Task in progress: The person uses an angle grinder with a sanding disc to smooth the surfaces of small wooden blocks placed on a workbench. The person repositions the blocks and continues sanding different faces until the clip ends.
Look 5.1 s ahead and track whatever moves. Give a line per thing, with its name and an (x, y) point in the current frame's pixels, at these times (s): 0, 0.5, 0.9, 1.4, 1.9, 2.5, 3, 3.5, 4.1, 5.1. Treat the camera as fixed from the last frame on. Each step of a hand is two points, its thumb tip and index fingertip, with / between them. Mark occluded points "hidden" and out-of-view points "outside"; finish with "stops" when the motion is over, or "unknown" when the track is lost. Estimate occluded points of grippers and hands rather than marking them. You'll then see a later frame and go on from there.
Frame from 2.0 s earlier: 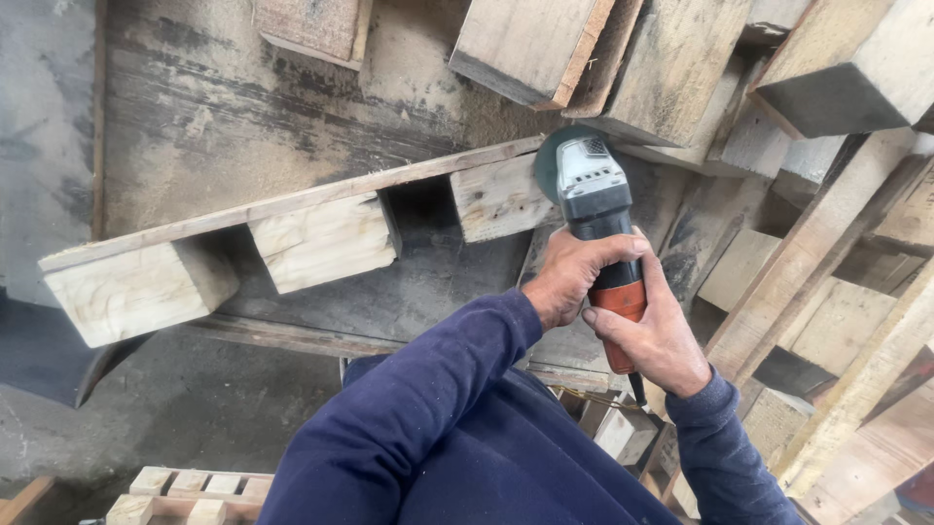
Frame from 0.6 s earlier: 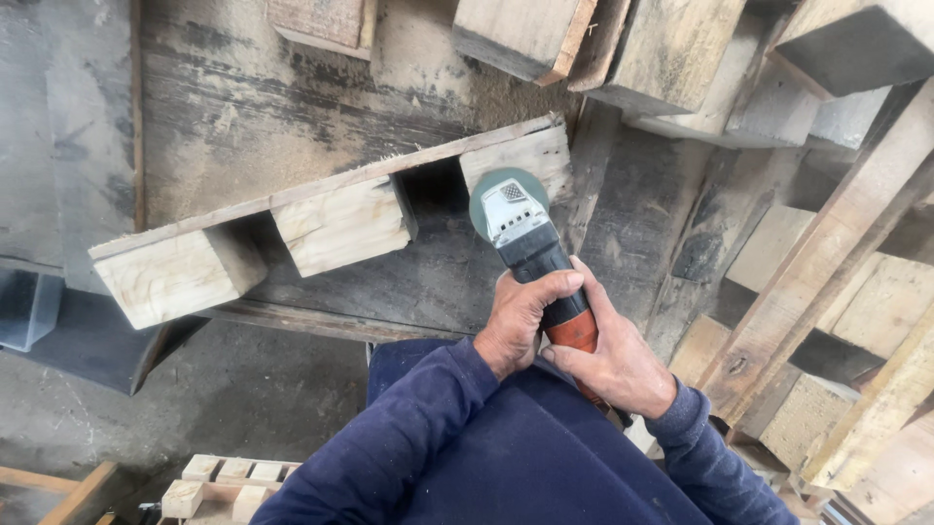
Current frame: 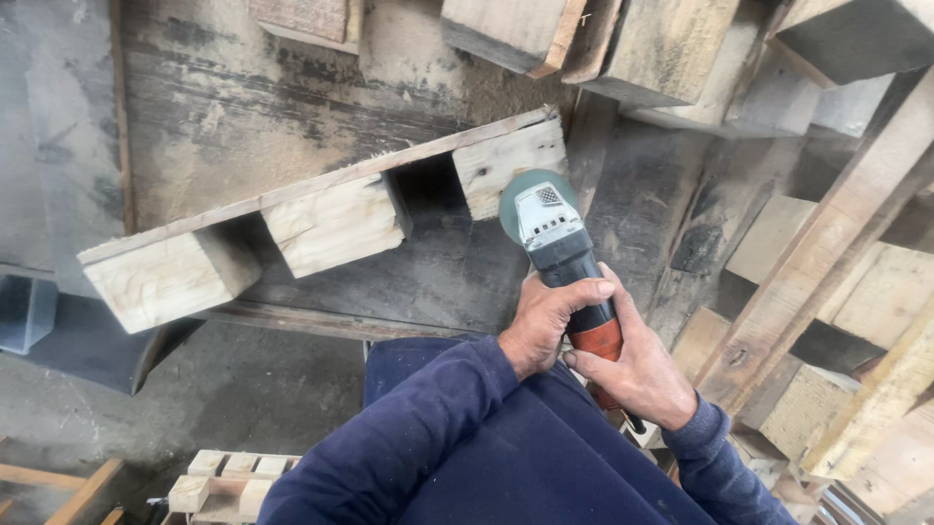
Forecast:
orange and black angle grinder: (566, 268) (526, 264) (570, 267) (594, 275) (604, 274) (614, 247) (611, 275) (591, 287) (622, 272) (527, 276)
left hand: (602, 288)/(594, 271) (559, 274)/(555, 263) (604, 277)/(597, 265) (630, 301)/(622, 286) (646, 294)/(638, 281) (653, 271)/(647, 266) (650, 295)/(639, 280) (626, 311)/(614, 292) (659, 297)/(652, 284) (556, 292)/(559, 278)
right hand: (569, 355)/(610, 263) (543, 349)/(562, 248) (570, 346)/(609, 254) (591, 362)/(627, 276) (600, 359)/(632, 275) (608, 335)/(636, 268) (602, 359)/(635, 281) (593, 367)/(625, 281) (609, 351)/(654, 274) (540, 357)/(568, 260)

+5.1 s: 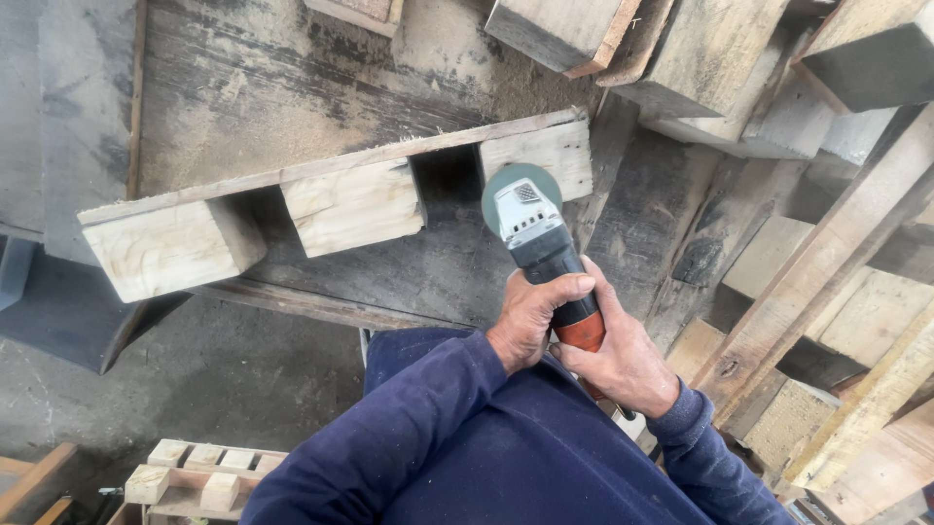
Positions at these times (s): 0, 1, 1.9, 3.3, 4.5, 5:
orange and black angle grinder: (552, 265) (636, 264) (549, 271) (592, 286) (568, 219) (462, 246)
left hand: (584, 282)/(583, 269) (670, 285)/(666, 277) (586, 289)/(581, 276) (628, 308)/(613, 284) (606, 230)/(602, 223) (492, 262)/(493, 245)
right hand: (560, 347)/(592, 252) (616, 341)/(655, 276) (560, 354)/(588, 260) (596, 366)/(628, 282) (573, 303)/(602, 220) (464, 339)/(495, 237)

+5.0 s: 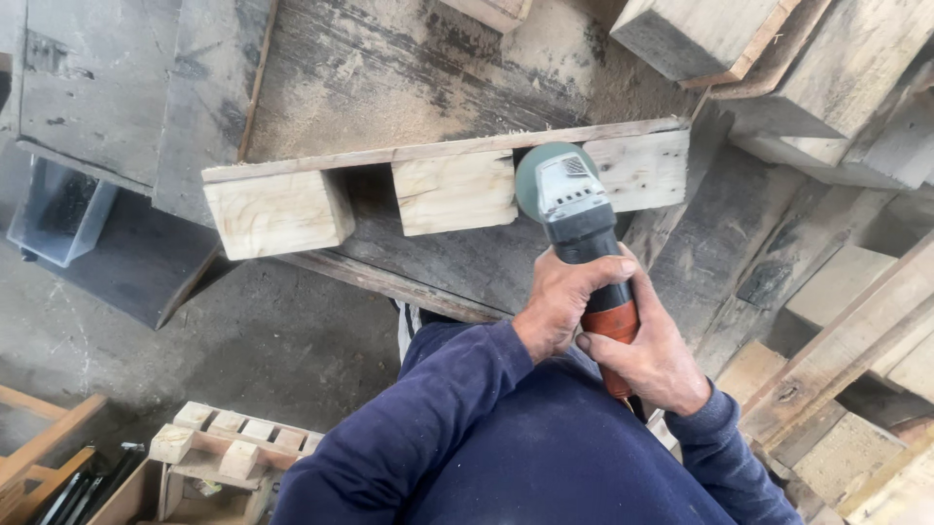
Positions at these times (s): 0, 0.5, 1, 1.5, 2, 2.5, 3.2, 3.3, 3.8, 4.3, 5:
orange and black angle grinder: (587, 248) (517, 281) (512, 267) (505, 274) (461, 304) (282, 311) (254, 286) (292, 280) (483, 251) (618, 224) (728, 281)
left hand: (624, 267)/(617, 250) (546, 302)/(549, 292) (537, 286)/(540, 275) (532, 294)/(536, 288) (481, 331)/(485, 310) (297, 329)/(316, 308) (268, 298)/(298, 282) (304, 294)/(332, 278) (507, 265)/(512, 257) (649, 240)/(642, 235) (753, 310)/(738, 300)
right hand: (580, 339)/(617, 243) (505, 366)/(544, 296) (496, 352)/(535, 293) (489, 358)/(529, 299) (434, 380)/(479, 325) (287, 401)/(319, 299) (267, 380)/(297, 266) (303, 373)/(338, 264) (476, 336)/(527, 245) (602, 305)/(651, 228) (682, 335)/(723, 305)

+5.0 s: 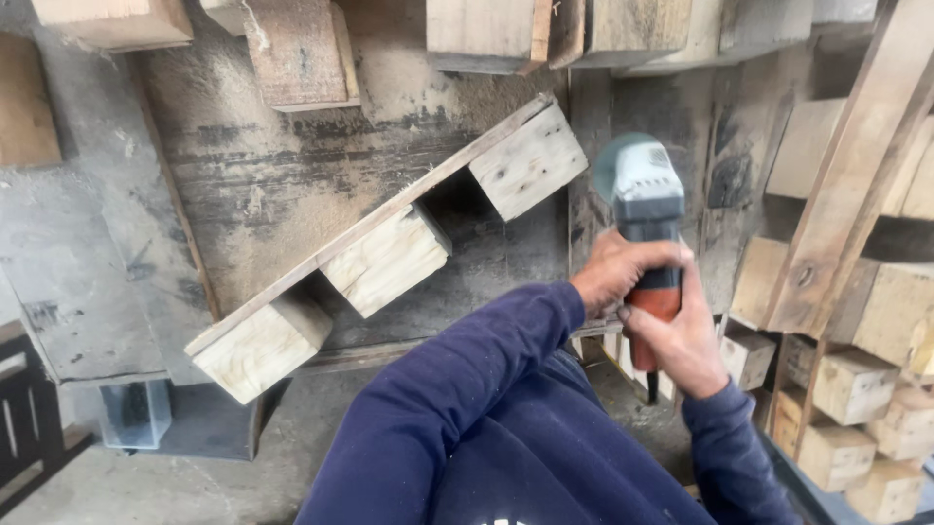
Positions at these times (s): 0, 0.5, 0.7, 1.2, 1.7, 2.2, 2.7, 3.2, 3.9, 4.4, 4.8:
orange and black angle grinder: (649, 236) (595, 318) (560, 325) (535, 319) (596, 339) (585, 360) (604, 329) (654, 325) (691, 307) (699, 301) (647, 294)
wooden plank with three blocks: (381, 249) (381, 249) (381, 249) (381, 249) (381, 249) (381, 249) (381, 249) (394, 245) (368, 194) (324, 191) (344, 270)
left hand: (680, 257)/(673, 245) (615, 353)/(608, 319) (586, 350)/(580, 325) (560, 336)/(558, 315) (616, 384)/(613, 341) (537, 475)/(557, 361) (510, 438)/(536, 398) (534, 281)/(490, 200) (480, 325)/(361, 171) (241, 383)/(182, 370) outside/(15, 521)
right hand: (625, 311)/(657, 260) (559, 373)/(586, 332) (535, 380)/(576, 318) (521, 379)/(559, 303) (560, 389)/(591, 347) (559, 380)/(569, 343) (603, 338)/(585, 303) (647, 346)/(634, 304) (687, 330)/(671, 288) (698, 329)/(680, 280) (644, 333)/(628, 275)

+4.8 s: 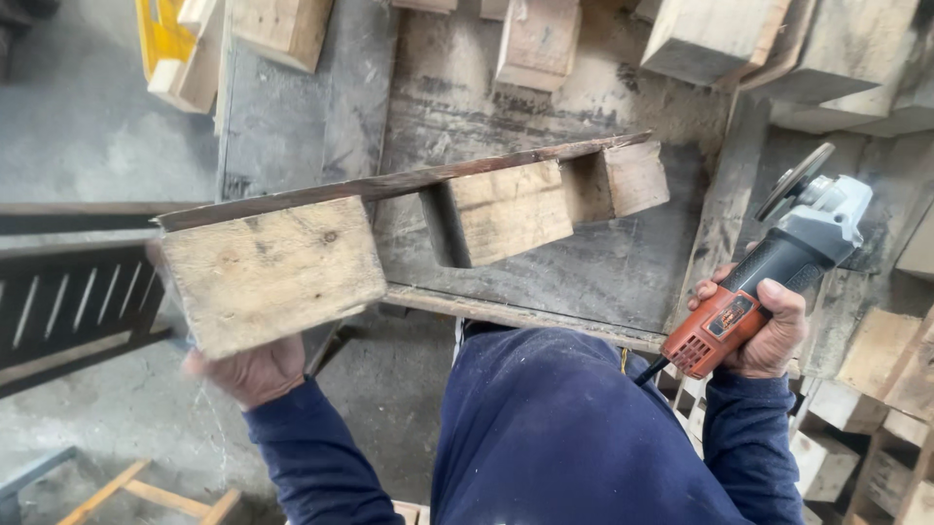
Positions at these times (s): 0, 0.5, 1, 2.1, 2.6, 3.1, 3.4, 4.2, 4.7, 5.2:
orange and black angle grinder: (775, 262) (596, 219) (567, 240) (560, 260) (576, 269) (589, 277) (672, 310) (808, 329) (744, 271) (638, 266)
wooden plank with three blocks: (467, 211) (492, 187) (473, 188) (460, 212) (485, 200) (503, 201) (491, 199) (500, 200) (510, 190) (485, 200)
left hand: (196, 364)/(217, 251) (315, 241)/(310, 215) (382, 261)/(348, 167) (375, 293)/(339, 210) (395, 268)/(367, 186) (466, 262)/(446, 163) (513, 249)/(505, 149) (517, 248)/(513, 155) (520, 231)/(518, 132) (451, 196)/(421, 144)
right hand: (769, 291)/(752, 252) (591, 244)/(586, 217) (553, 263)/(559, 223) (557, 288)/(553, 256) (578, 285)/(560, 280) (572, 313)/(560, 295) (643, 333)/(641, 306) (783, 344)/(772, 323) (716, 297)/(704, 281) (618, 293)/(625, 264)

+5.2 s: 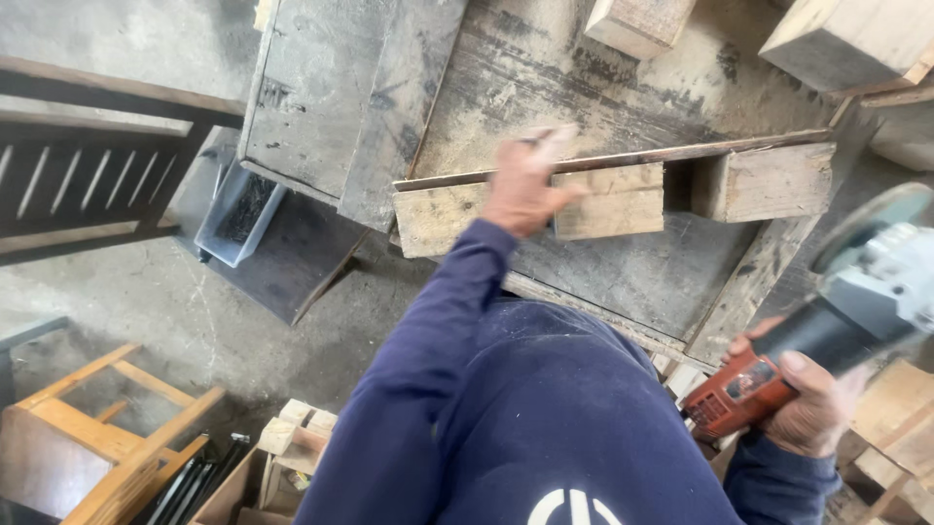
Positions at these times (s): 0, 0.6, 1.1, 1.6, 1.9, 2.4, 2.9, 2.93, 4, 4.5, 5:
orange and black angle grinder: (822, 330) (650, 325) (595, 258) (631, 283) (615, 291) (453, 332) (413, 320) (408, 315) (389, 261) (407, 269) (426, 265)
left hand: (598, 190)/(574, 121) (444, 165)/(444, 144) (568, 400)/(552, 319) (590, 407)/(579, 352) (552, 424)/(545, 344) (464, 358)/(484, 327) (419, 326)/(441, 311) (415, 319)/(438, 306) (398, 269)/(422, 266) (415, 271)/(439, 270) (436, 266)/(460, 256)
right hand: (793, 354)/(796, 318) (609, 356)/(638, 313) (564, 293)/(593, 242) (606, 300)/(628, 267) (583, 310)/(622, 272) (437, 383)/(476, 313) (406, 398)/(448, 302) (403, 393)/(443, 297) (384, 342)/(434, 255) (397, 347)/(448, 261) (431, 342)/(456, 247)

